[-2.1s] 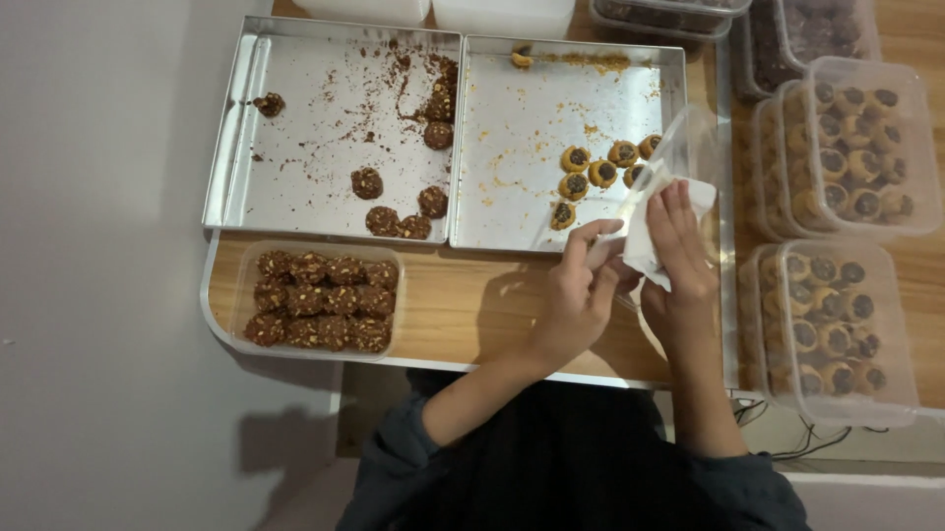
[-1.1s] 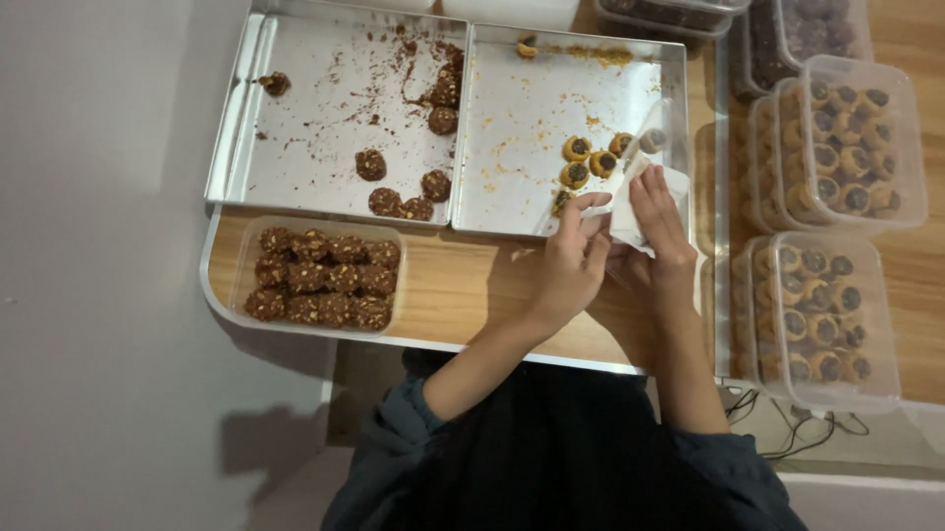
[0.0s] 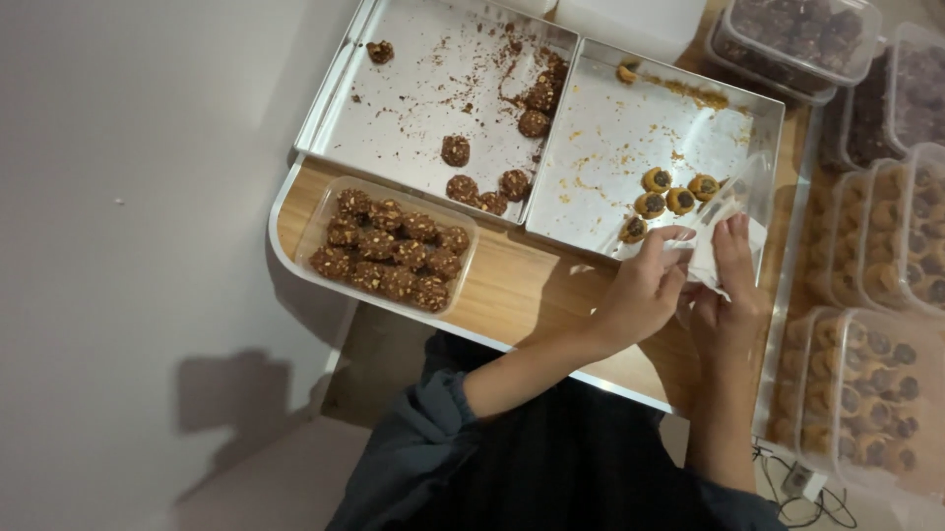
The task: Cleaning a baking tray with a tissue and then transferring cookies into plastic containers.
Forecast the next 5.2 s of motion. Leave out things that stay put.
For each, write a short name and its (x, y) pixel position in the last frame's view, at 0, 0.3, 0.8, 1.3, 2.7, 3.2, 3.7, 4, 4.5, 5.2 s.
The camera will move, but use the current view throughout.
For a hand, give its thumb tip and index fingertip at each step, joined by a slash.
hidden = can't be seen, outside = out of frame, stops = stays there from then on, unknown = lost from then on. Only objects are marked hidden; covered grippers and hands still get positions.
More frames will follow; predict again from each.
clear plastic lid: (694, 221) (696, 221) (693, 222) (696, 222) (584, 175) (339, 234) (376, 254) (384, 252) (403, 254) (433, 265)
clear container of chocolate nut cookies: (388, 246) (388, 246) (388, 246) (388, 246) (388, 246) (388, 246) (388, 246) (388, 246) (388, 246) (429, 272)
left hand: (682, 271)/(694, 234) (683, 272)/(695, 236) (679, 274)/(692, 235) (679, 273)/(690, 234) (552, 241)/(517, 179) (256, 246)/(248, 259) (292, 237)/(292, 241) (308, 244)/(305, 250) (312, 255)/(337, 259) (348, 252)/(340, 237)

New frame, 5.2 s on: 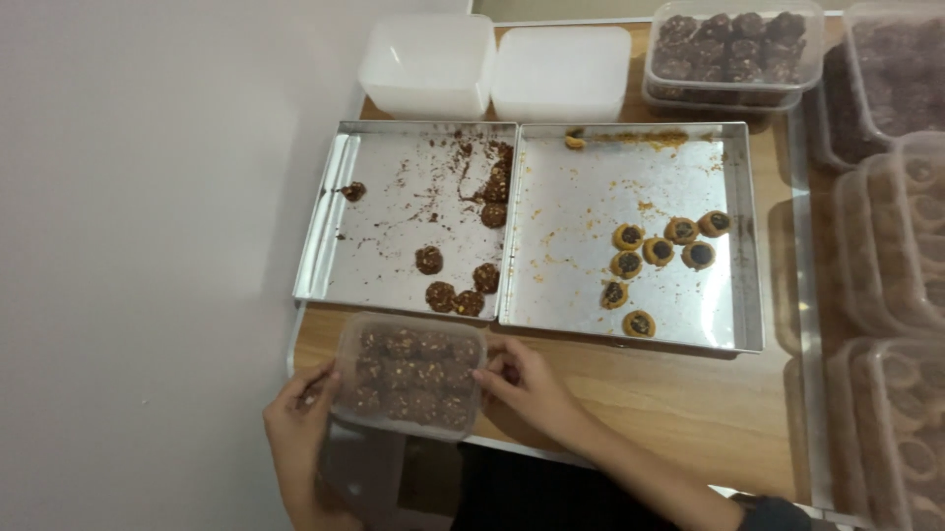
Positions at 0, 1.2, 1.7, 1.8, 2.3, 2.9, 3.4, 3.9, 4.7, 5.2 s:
clear plastic lid: (409, 376) (606, 401) (611, 404) (611, 404) (615, 411) (615, 414) (614, 411) stops
clear container of chocolate nut cookies: (415, 378) (605, 406) (610, 409) (610, 409) (615, 415) (614, 418) (613, 416) stops
left hand: (337, 378)/(331, 364) (556, 467)/(539, 343) (567, 476)/(562, 348) (562, 472)/(563, 347) (564, 476)/(577, 350) (568, 486)/(578, 348) (573, 478)/(579, 345) (566, 408)/(575, 347) (562, 428)/(557, 344) (567, 453)/(552, 346)
right hand: (477, 376)/(474, 352) (663, 473)/(679, 349) (681, 486)/(667, 343) (675, 489)/(665, 341) (670, 505)/(680, 358) (667, 510)/(670, 360) (665, 509)/(672, 358) (659, 497)/(672, 356) (674, 494)/(697, 355) (669, 496)/(690, 361)

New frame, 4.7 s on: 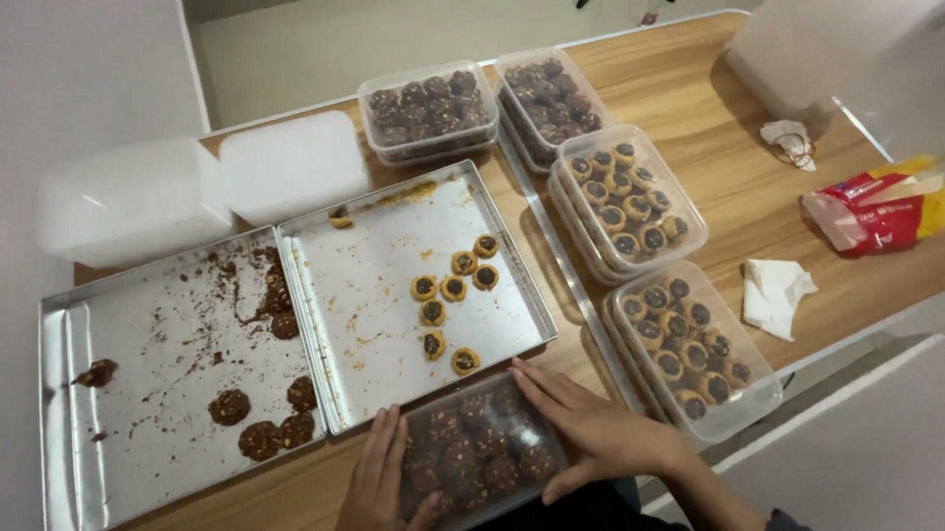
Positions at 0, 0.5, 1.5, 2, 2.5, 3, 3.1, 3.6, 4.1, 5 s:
clear plastic lid: (475, 450) (476, 451) (474, 457) (479, 457) (475, 474) (492, 451) (498, 401) (576, 72) (581, 44) (568, 70)
clear container of chocolate nut cookies: (475, 453) (476, 454) (475, 460) (480, 460) (475, 478) (493, 455) (499, 411) (572, 83) (580, 54) (567, 78)
left hand: (445, 498)/(405, 420) (458, 522)/(401, 426) (445, 518)/(390, 438) (404, 493)/(403, 496) (411, 509)/(403, 498) (395, 407)/(400, 381) (405, 340)/(413, 328) outside/(497, 27) (551, 21)/(528, 41) (532, 56)/(513, 57)
right hand: (548, 506)/(513, 374) (547, 509)/(515, 378) (551, 501)/(522, 374) (549, 427)/(543, 424) (549, 445)/(551, 442) (605, 420)/(564, 376) (608, 372)/(563, 347) (642, 75)/(629, 108) (624, 52)/(623, 75) (616, 72)/(612, 93)

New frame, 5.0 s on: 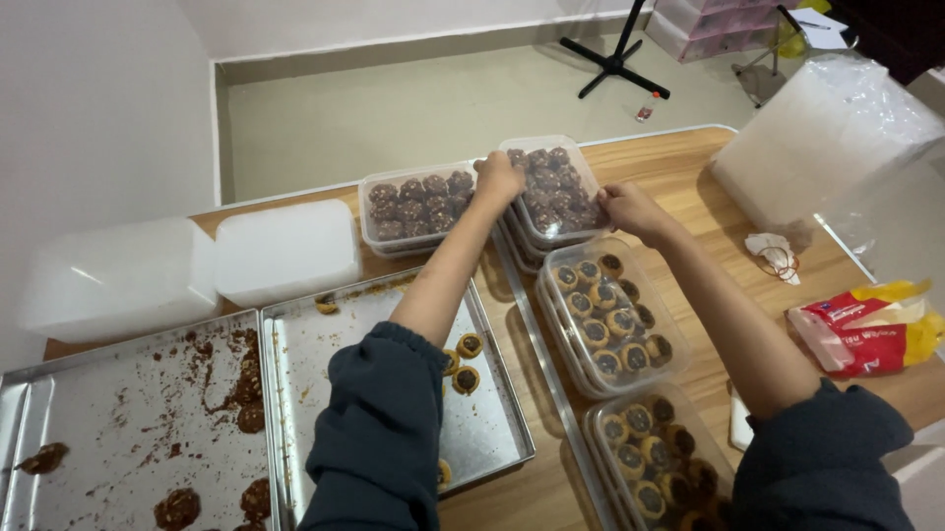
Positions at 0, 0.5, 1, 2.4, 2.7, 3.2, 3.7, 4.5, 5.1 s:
white tissue: (738, 420) (738, 420) (738, 420) (738, 420) (738, 420) (738, 420) (738, 420) (738, 501) outside
clear plastic lid: (552, 186) (551, 192) (551, 215) stops
clear container of chocolate nut cookies: (551, 193) (550, 199) (549, 224) stops
empty clear plastic container: (123, 276) (123, 276) (123, 276) (143, 294) (130, 299) (181, 360) (352, 487) outside outside
left hand: (520, 166)/(502, 164) (512, 185)/(506, 179) (282, 182)/(293, 172) (36, 352)/(52, 343) (36, 355)/(12, 328) outside outside outside outside
right hand: (599, 190)/(596, 208) (601, 192)/(599, 212) (641, 139)/(644, 150) (188, 326)/(171, 319) (148, 318)/(140, 313) (217, 373)/(215, 366) (759, 451)/(744, 419) outside outside

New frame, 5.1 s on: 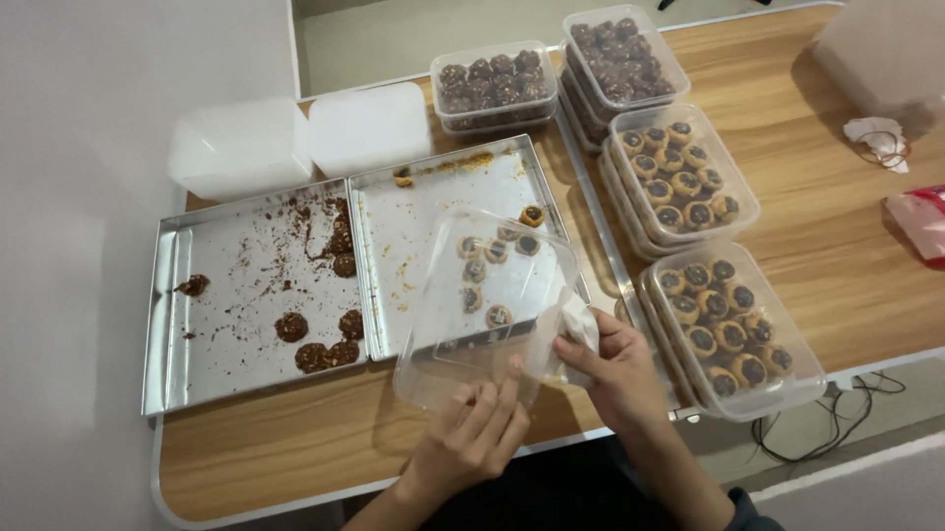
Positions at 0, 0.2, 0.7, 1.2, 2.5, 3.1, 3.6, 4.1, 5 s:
white tissue: (567, 336) (566, 346) (545, 371) (601, 325) (524, 353) (509, 407) (505, 388) (499, 390) (501, 382)
empty clear plastic container: (484, 313) (489, 315) (479, 310) (483, 322) (503, 332) (497, 341) (507, 340) (502, 338) (453, 287)
left hand: (515, 400)/(510, 411) (527, 401)/(512, 403) (512, 398)/(503, 398) (488, 411)/(487, 415) (473, 412)/(470, 418) (479, 417)/(491, 418) (481, 417)/(483, 419) (442, 407)/(448, 412) (395, 359)/(395, 371)
right hand: (560, 344)/(558, 317) (557, 350)/(557, 327) (535, 385)/(536, 370) (603, 339)/(598, 318) (524, 391)/(520, 347) (520, 443)/(493, 399) (504, 397)/(496, 371) (517, 401)/(503, 382) (505, 367)/(486, 347)

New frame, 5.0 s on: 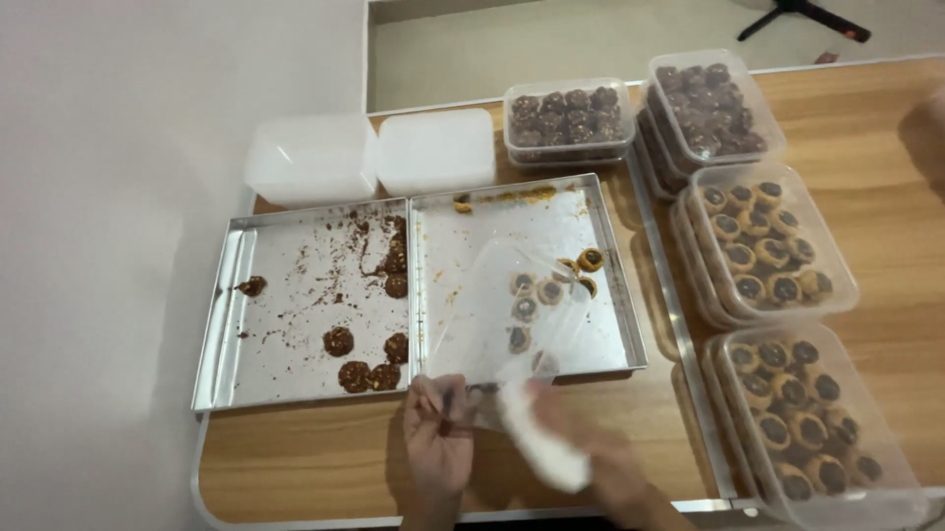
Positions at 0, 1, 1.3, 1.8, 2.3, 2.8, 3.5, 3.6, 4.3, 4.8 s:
white tissue: (543, 438) (623, 357) (601, 370) (598, 368) (559, 409) (532, 423) (529, 388) (524, 389) (489, 401) (498, 352)
empty clear plastic container: (505, 332) (543, 361) (565, 395) (541, 386) (506, 376) (491, 379) (545, 380) (546, 376) (465, 396) (471, 394)
left hand: (438, 398)/(437, 411) (558, 475)/(557, 443) (510, 415)/(494, 353) (486, 405)/(468, 357) (465, 403)/(444, 356) (451, 393)/(421, 349) (508, 440)/(476, 387) (518, 445)/(493, 390) (396, 422)/(477, 387) (461, 460)/(410, 443)
right hand: (551, 426)/(531, 397) (629, 364)/(617, 344) (605, 372)/(591, 368) (608, 387)/(596, 371) (515, 436)/(530, 391) (562, 448)/(526, 416) (506, 414)/(519, 365) (516, 420)/(518, 373) (519, 447)/(484, 401) (510, 396)/(497, 368)

